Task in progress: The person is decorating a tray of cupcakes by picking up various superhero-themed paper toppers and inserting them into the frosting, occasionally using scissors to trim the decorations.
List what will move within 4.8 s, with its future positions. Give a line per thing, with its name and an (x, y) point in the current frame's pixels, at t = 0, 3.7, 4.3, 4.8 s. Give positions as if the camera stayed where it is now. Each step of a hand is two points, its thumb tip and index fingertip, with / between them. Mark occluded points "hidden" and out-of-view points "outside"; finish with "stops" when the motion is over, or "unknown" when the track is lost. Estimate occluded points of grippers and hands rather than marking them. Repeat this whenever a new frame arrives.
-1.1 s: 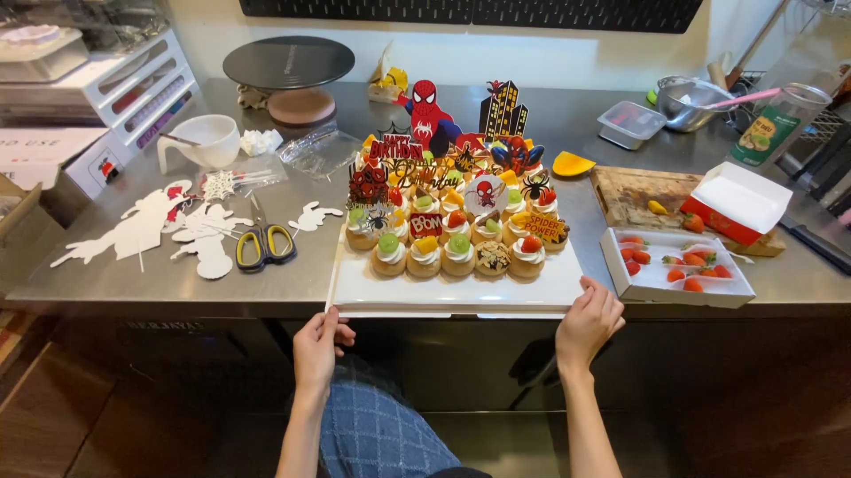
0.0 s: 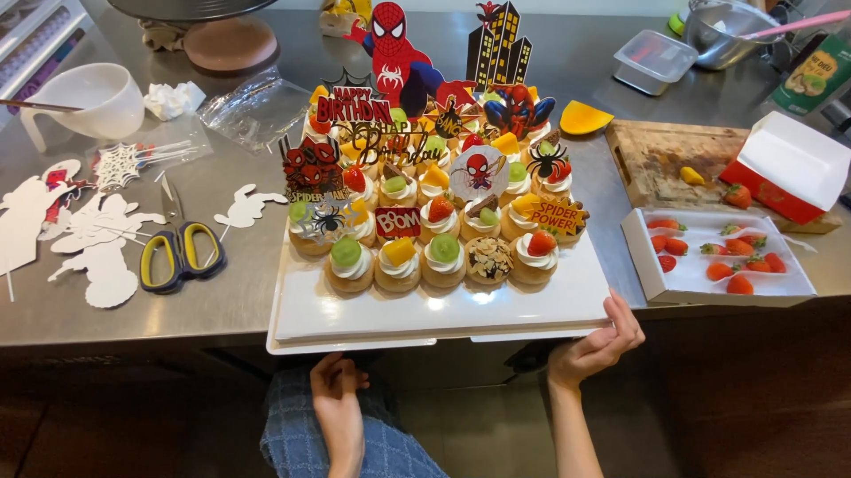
large red Spider-Man topper: (19, 223) outside (294, 343) (336, 343)
left hand: (345, 364)/(338, 355) outside (117, 395)/(136, 376) (78, 208)/(44, 204)
right hand: (615, 333)/(610, 303) (284, 458)/outside (325, 367)/(337, 363) (358, 278)/(361, 261)

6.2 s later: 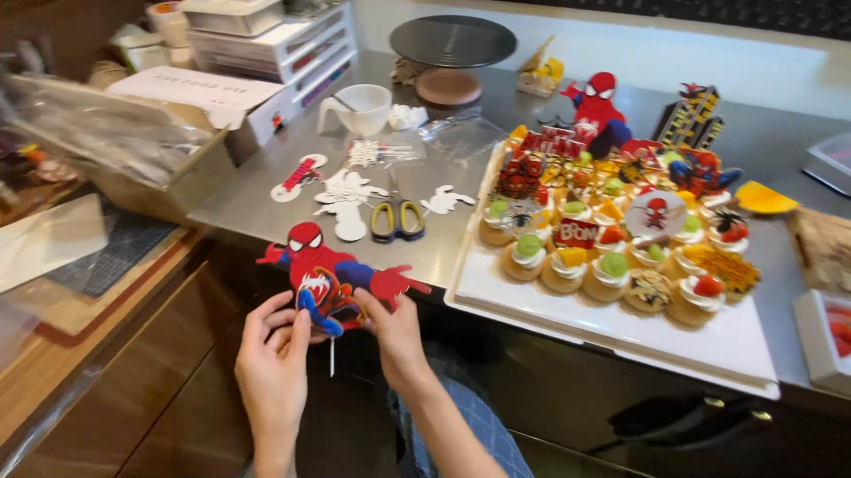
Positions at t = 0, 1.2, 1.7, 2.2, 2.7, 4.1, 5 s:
large red Spider-Man topper: (323, 270) (377, 297) (327, 184) (342, 185) (331, 189) (340, 201) (340, 201)
small leaping Spider-Man cutout: (330, 308) (455, 319) (690, 205) (661, 248) (766, 254) (682, 290) (687, 287)
left hand: (303, 315)/(291, 297) (378, 329)/(370, 316) (336, 199)/(314, 196) (347, 199)/(324, 193) (343, 197)/(311, 196) (592, 252)/(592, 223) (671, 282)/(675, 273)
right hand: (359, 291)/(361, 296) (466, 318)/(454, 320) (698, 222)/(703, 210) (671, 238)/(669, 230) (785, 257)/(786, 237) (685, 287)/(692, 272) (684, 302)/(699, 303)

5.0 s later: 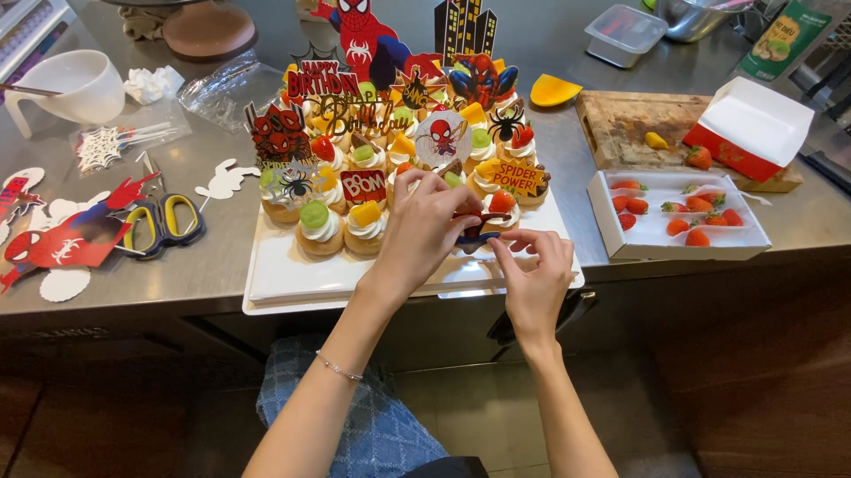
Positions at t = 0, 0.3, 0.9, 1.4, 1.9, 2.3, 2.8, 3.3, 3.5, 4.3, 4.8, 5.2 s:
large red Spider-Man topper: (69, 242) (69, 242) (69, 242) (69, 242) (69, 242) (69, 242) (69, 242) (69, 242) (73, 228) outside outside outside
small leaping Spider-Man cutout: (479, 230) (481, 231) (476, 229) (481, 230) (482, 228) (499, 236) (397, 357) (347, 362) (350, 357) (278, 290) (237, 272) (195, 210)
left hand: (476, 220)/(477, 210) (479, 219)/(478, 208) (443, 212)/(417, 173) (345, 390)/(332, 382) (356, 437)/(365, 429) (358, 426)/(368, 422) (388, 384)/(382, 379) (123, 301)/(105, 275) (104, 252)/(109, 240) outside (41, 231)/(55, 233) outside
right hand: (492, 237)/(505, 234) (499, 240)/(505, 239) (504, 241)/(506, 238) (511, 238)/(511, 235) (510, 237)/(510, 233) (520, 252)/(519, 253) (419, 366)/(416, 350) (339, 382)/(344, 381) (340, 377)/(347, 378) (259, 313)/(275, 259) (220, 294)/(221, 253) (163, 222)/(173, 184)

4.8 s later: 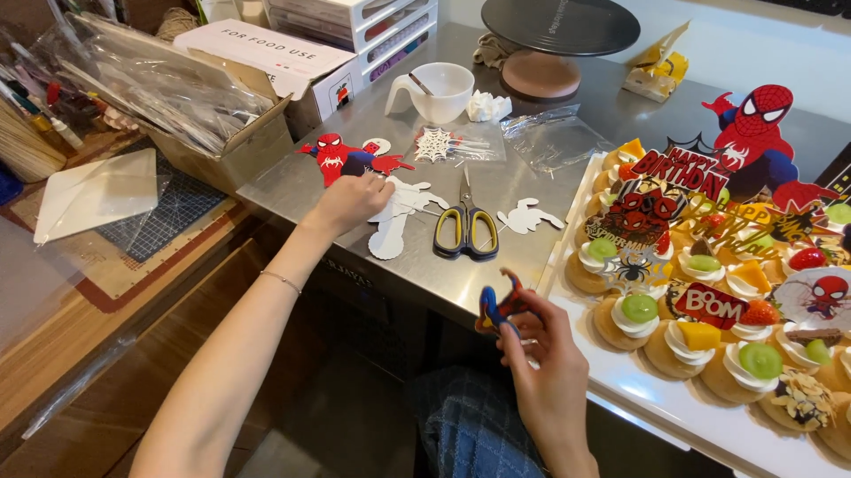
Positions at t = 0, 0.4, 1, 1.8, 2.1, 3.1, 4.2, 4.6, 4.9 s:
small leaping Spider-Man cutout: (503, 305) (493, 234) stops
black spider topper: hidden (391, 193) (550, 279) (817, 423) (807, 416) outside (473, 168) (443, 185) (348, 164)
crouching Spider-Man topper on a stick: hidden hidden hidden hidden hidden hidden (354, 170) (339, 169) (328, 168)
left hand: (367, 190)/(374, 196) (393, 172)/(405, 163) (809, 469)/(847, 405) (631, 475)/(646, 473) outside outside (363, 167)/(364, 171) (321, 157)/(313, 154) (311, 162)/(313, 150)
right hand: (503, 328)/(520, 292) (484, 240)/(507, 212) outside outside (762, 477)/(760, 471) outside/(793, 475) (487, 226)/(488, 213) (451, 240)/(452, 226) (362, 181)/(370, 175)

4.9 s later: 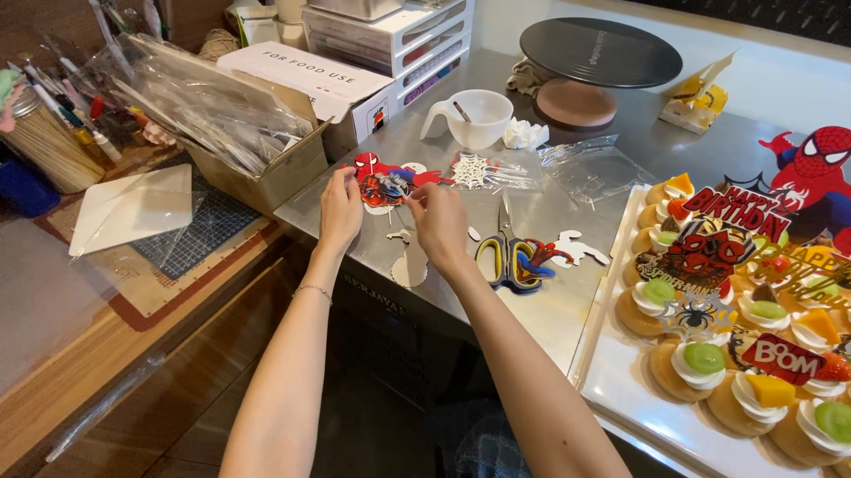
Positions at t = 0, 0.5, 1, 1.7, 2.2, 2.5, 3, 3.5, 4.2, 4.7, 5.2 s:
crouching Spider-Man topper on a stick: (376, 191) (370, 201) (370, 201) (370, 201) (368, 198) (367, 203) (345, 196) (334, 181) outside outside outside
Spider-Man BIRTHDAY banner topper: (411, 259) (414, 283) (534, 244) (511, 267) (454, 185) (415, 182) (424, 176) stops
small Spider-Man topper with white back: (450, 235) (450, 235) (440, 266) (428, 189) (431, 176) (433, 169) stops
left hand: (353, 183)/(355, 171) (372, 187)/(367, 176) (421, 319)/(427, 280) (412, 185)/(405, 181) (382, 198)/(357, 185) (373, 184)/(357, 182) (333, 178)/(330, 179) (319, 174)/(314, 180) (739, 471)/(804, 406) outside outside
right hand: (406, 205)/(414, 199) (420, 311)/(409, 285) (562, 262)/(561, 250) (534, 280)/(532, 277) (471, 199)/(478, 195) (430, 198)/(467, 192) (398, 225)/(399, 219) (370, 225)/(392, 199) outside outside outside

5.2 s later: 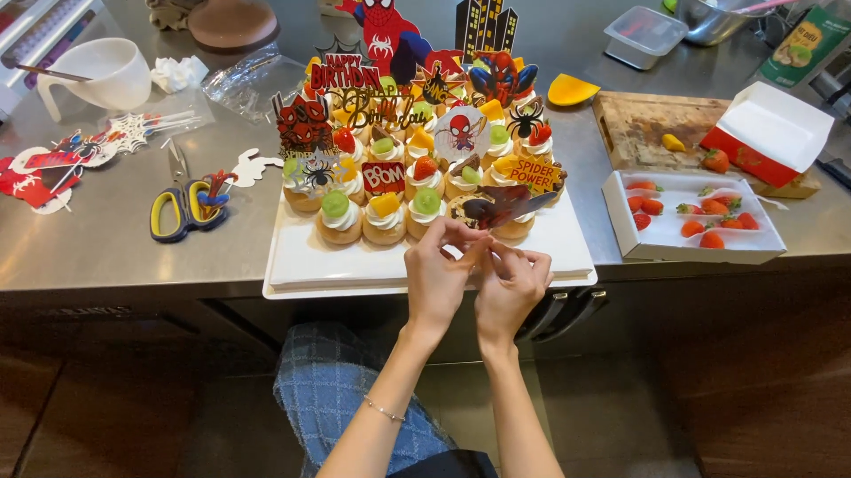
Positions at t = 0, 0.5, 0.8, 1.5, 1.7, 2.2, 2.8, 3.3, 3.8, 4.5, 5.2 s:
crouching Spider-Man topper on a stick: (503, 206) (492, 190) (496, 191) (496, 190) (496, 189) (494, 191) (526, 203) (525, 224) (518, 208) (579, 263) (137, 292)
left hand: (486, 237)/(475, 233) (485, 227)/(465, 241) (482, 229)/(462, 249) (486, 229)/(469, 251) (486, 229)/(468, 251) (486, 229)/(470, 251) (454, 257)/(440, 261) (430, 283)/(418, 288) (428, 286)/(416, 293) (447, 309)/(434, 291) (213, 299)/(205, 314)
right hand: (484, 243)/(484, 241) (491, 248)/(493, 243) (488, 240)/(488, 241) (487, 242)/(489, 243) (486, 243)/(488, 243) (486, 242)/(489, 243) (491, 243)/(494, 245) (490, 245)/(497, 249) (488, 245)/(493, 245) (507, 290)/(507, 291) (319, 366)/(313, 341)

